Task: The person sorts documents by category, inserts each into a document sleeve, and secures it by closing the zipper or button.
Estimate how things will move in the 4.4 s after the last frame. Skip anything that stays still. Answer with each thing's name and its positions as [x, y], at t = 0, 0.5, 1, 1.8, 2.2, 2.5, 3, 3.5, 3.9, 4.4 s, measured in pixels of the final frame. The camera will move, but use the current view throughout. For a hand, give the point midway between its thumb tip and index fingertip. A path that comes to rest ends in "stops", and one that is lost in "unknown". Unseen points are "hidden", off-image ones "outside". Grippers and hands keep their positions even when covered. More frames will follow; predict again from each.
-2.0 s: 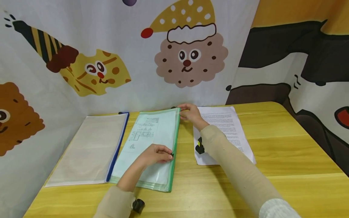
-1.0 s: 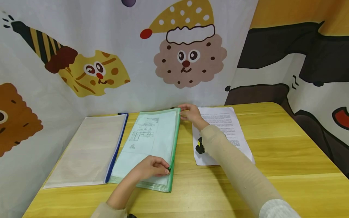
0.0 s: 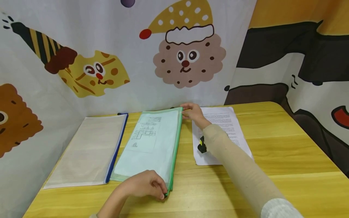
left hand: [165, 199] [164, 213] [163, 201] [167, 181] [167, 180] [164, 178] [158, 173] [144, 153] [127, 144] [117, 149]
right hand: [182, 109] [183, 108] [185, 110] [198, 111] [210, 112] [217, 116] [223, 118] [232, 120] [235, 122] [237, 123]

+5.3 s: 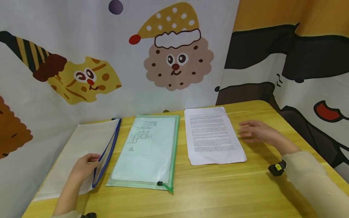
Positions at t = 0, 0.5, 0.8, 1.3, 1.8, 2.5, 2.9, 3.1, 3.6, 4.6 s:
clear document sleeve with blue zipper: [82, 154] [84, 151] [86, 152] [88, 152] [92, 152] [97, 151] [100, 152] [102, 152] [103, 151] [105, 152]
white printed text document: [212, 135] [212, 135] [212, 135] [212, 134] [214, 128] [201, 129] [189, 134] [185, 136] [172, 144] [157, 144]
left hand: [99, 160] [97, 159] [99, 160] [102, 161] [106, 160] [111, 160] [116, 161] [118, 161] [120, 162] [122, 164]
right hand: [241, 127] [243, 135] [240, 137] [238, 137] [242, 133] [231, 134] [219, 136] [215, 136] [201, 140] [185, 142]

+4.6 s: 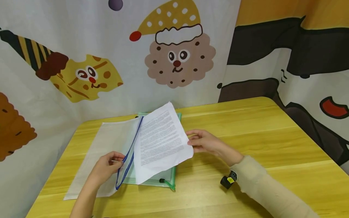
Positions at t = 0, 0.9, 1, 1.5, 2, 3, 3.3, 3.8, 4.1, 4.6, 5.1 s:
white printed text document: [159, 142] [151, 144] [151, 144] [146, 145] [142, 147] [128, 150] [122, 149] [115, 149] [111, 149] [107, 150] [106, 150]
right hand: [187, 140] [177, 141] [177, 141] [169, 143] [163, 148] [144, 152] [138, 154] [133, 155] [130, 158] [127, 163] [129, 160]

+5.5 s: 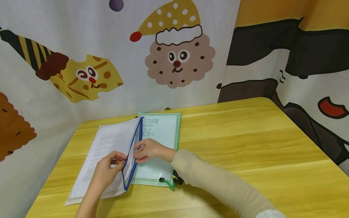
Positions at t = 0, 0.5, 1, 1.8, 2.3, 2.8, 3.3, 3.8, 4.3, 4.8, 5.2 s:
left hand: [125, 161] [122, 163] [120, 162] [117, 165] [114, 167] [116, 169] [127, 158] [140, 140] [148, 137] [148, 137] [147, 140]
right hand: [134, 155] [140, 140] [145, 126] [143, 117] [143, 120] [146, 121] [145, 123] stops

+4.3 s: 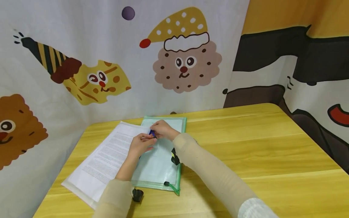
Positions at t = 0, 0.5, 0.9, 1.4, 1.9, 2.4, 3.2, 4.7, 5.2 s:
clear document sleeve with blue zipper: [111, 159] [111, 159] [113, 158] [117, 155] [118, 155] [119, 155] [119, 156] [108, 157] [100, 158]
white printed text document: [112, 158] [112, 158] [113, 156] [118, 153] [119, 154] [120, 153] [120, 155] [109, 156] [101, 157]
left hand: [154, 139] [154, 140] [153, 143] [151, 151] [145, 153] [140, 163] [122, 180] [83, 209] [82, 193]
right hand: [151, 128] [151, 130] [152, 128] [156, 126] [157, 126] [159, 126] [160, 127] [148, 122] [136, 120]

